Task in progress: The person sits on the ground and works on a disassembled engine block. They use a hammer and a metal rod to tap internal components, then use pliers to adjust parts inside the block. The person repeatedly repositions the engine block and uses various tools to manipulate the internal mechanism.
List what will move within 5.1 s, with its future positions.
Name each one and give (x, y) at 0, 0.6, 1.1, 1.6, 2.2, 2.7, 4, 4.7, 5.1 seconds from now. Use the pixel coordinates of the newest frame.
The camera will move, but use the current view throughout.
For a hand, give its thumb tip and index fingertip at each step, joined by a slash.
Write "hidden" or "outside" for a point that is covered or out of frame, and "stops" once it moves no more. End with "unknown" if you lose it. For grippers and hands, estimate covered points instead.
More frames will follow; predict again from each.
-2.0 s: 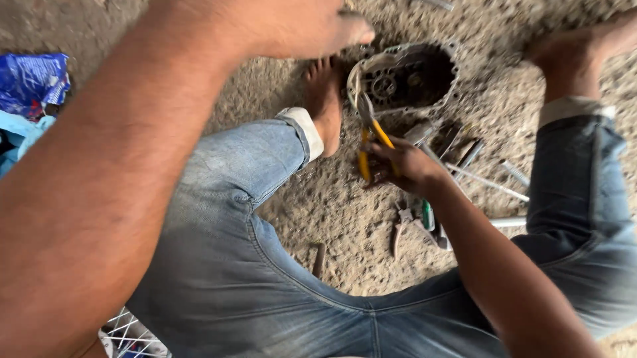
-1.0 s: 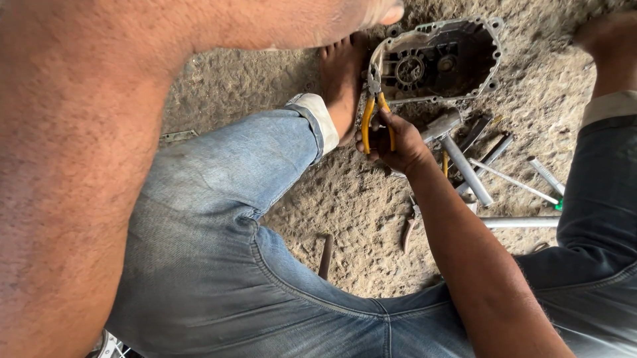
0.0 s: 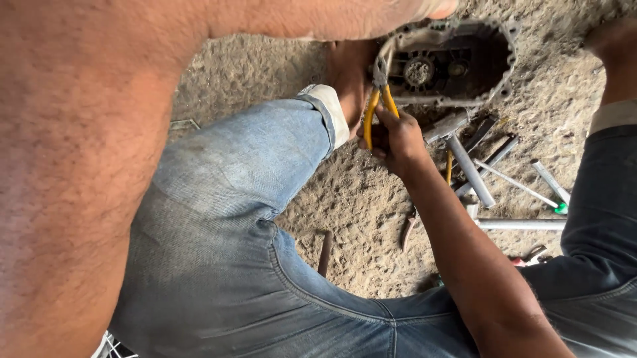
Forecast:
yellow-handled pliers: (380, 97) (407, 74) (443, 100) (453, 168) (482, 144) (484, 137) (477, 141) (474, 146) (471, 148)
metal engine block casing: (446, 64) (446, 64) (446, 64) (446, 64) (446, 64) (446, 64) (467, 84) (449, 59) (433, 47)
right hand: (381, 109)/(374, 114) (394, 91)/(392, 94) (442, 125)/(451, 132) (455, 183)/(458, 182) (482, 165)/(483, 164) (486, 160)/(490, 159) (474, 163)/(476, 164) (475, 167)/(475, 167) (472, 168)/(472, 168)

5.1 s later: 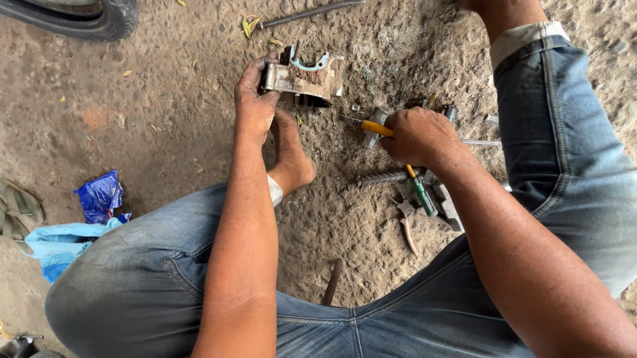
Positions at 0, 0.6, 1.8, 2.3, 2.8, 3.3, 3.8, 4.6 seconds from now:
yellow-handled pliers: (375, 127) (380, 142) (380, 162) (380, 162) (380, 161) (380, 160) (379, 161) (389, 110)
metal engine block casing: (304, 78) (316, 110) (330, 131) (329, 133) (328, 133) (327, 130) (329, 132) (325, 109)
left hand: (280, 87)/(273, 56) (310, 108)/(310, 91) (316, 108)/(284, 88) (319, 112)/(304, 112) (318, 114)/(293, 122) (289, 99)/(242, 99) (317, 103)/(238, 96) (323, 90)/(314, 91)
right hand: (384, 143)/(395, 141) (394, 149)/(402, 151) (396, 163)/(405, 161) (398, 164)/(404, 161) (395, 165)/(405, 161) (395, 166)/(405, 161) (398, 163)/(405, 161) (402, 118)/(411, 126)

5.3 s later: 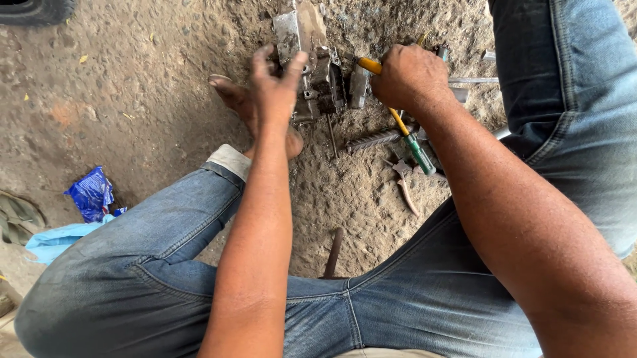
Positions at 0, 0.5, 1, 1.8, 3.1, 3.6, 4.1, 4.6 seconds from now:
yellow-handled pliers: (370, 66) (369, 64) (371, 62) hidden (386, 44) (384, 47) stops
metal engine block casing: (311, 62) (300, 54) (293, 59) (283, 29) (304, 53) stops
left hand: (305, 55)/(270, 46) (314, 82)/(255, 51) (297, 79)/(252, 61) (282, 73)/(280, 68) (329, 129)/(308, 123) (332, 129)/(307, 120) (330, 128)/(306, 118) (321, 101)/(321, 111)
right hand: (382, 78)/(393, 78) (383, 78)/(392, 79) (385, 75)/(396, 79) (374, 56)/(373, 53) (406, 58)/(412, 58) (404, 62)/(414, 60) (403, 66)/(413, 61) (406, 61)/(415, 62)

